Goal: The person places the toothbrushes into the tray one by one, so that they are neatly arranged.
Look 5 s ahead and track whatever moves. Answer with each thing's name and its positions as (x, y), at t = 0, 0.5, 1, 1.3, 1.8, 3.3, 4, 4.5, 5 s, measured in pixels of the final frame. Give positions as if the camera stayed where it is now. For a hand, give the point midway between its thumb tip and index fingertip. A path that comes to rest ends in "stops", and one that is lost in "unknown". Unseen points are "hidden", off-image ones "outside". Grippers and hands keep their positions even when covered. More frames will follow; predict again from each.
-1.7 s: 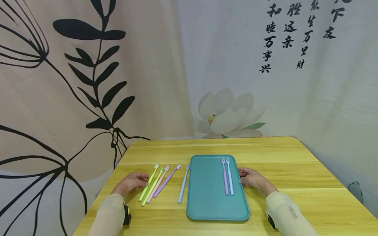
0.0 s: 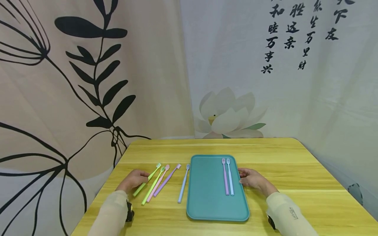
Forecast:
light green toothbrush: (146, 181) (147, 179) (153, 166) (160, 161) (173, 156) (201, 159) (209, 165) (213, 169) (216, 173)
left hand: (145, 178) (146, 173) (151, 163) (158, 157) (171, 152) (198, 155) (207, 162) (210, 165) (213, 169)

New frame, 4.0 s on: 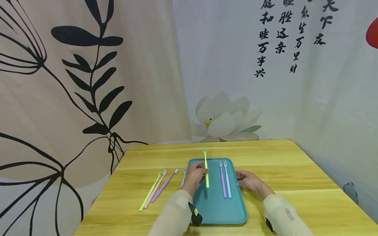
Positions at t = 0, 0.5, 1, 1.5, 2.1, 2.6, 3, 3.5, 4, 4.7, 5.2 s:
light green toothbrush: (206, 168) (210, 172) (213, 176) (215, 178) (216, 180) stops
left hand: (203, 165) (207, 168) (210, 172) (211, 174) (212, 177) (212, 177) (212, 176) (212, 175) (212, 175) (210, 171) (205, 167)

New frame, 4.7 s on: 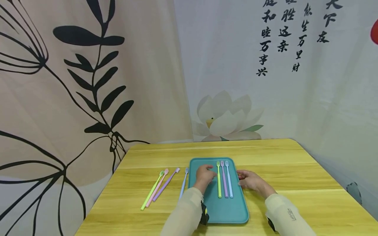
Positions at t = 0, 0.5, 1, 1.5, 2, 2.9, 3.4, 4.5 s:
left hand: (211, 170) (207, 166) (198, 162) (188, 160) (181, 160) (157, 163) (149, 172) (149, 184)

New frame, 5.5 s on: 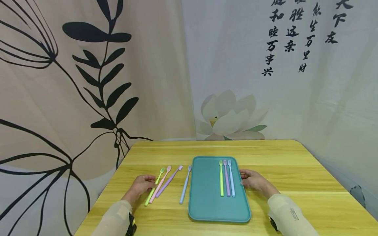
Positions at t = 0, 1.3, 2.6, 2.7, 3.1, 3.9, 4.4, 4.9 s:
light green toothbrush: (154, 187) (153, 187) (157, 176) (160, 174) (170, 168) (181, 162) (188, 161) (194, 160)
left hand: (153, 182) (152, 183) (156, 174) (159, 172) (169, 167) (179, 159) (186, 158) (193, 158)

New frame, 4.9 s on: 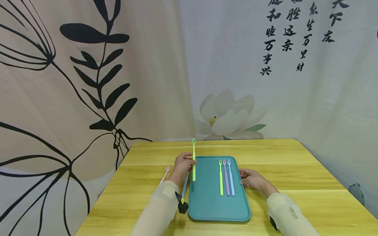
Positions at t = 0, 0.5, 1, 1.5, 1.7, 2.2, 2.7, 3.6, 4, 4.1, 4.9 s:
light green toothbrush: (194, 160) (200, 161) (205, 164) (210, 167) (211, 168) (212, 171) (213, 173) (215, 175) stops
left hand: (192, 158) (198, 158) (203, 161) (207, 164) (208, 165) (209, 168) (210, 170) (212, 172) (212, 174) stops

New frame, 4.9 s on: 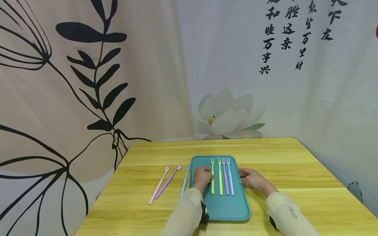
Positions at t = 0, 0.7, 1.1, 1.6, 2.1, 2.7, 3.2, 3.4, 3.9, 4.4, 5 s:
left hand: (209, 174) (210, 172) (209, 167) (203, 159) (194, 153) (181, 150) (168, 152) (164, 154) (160, 161) (157, 167) (157, 175)

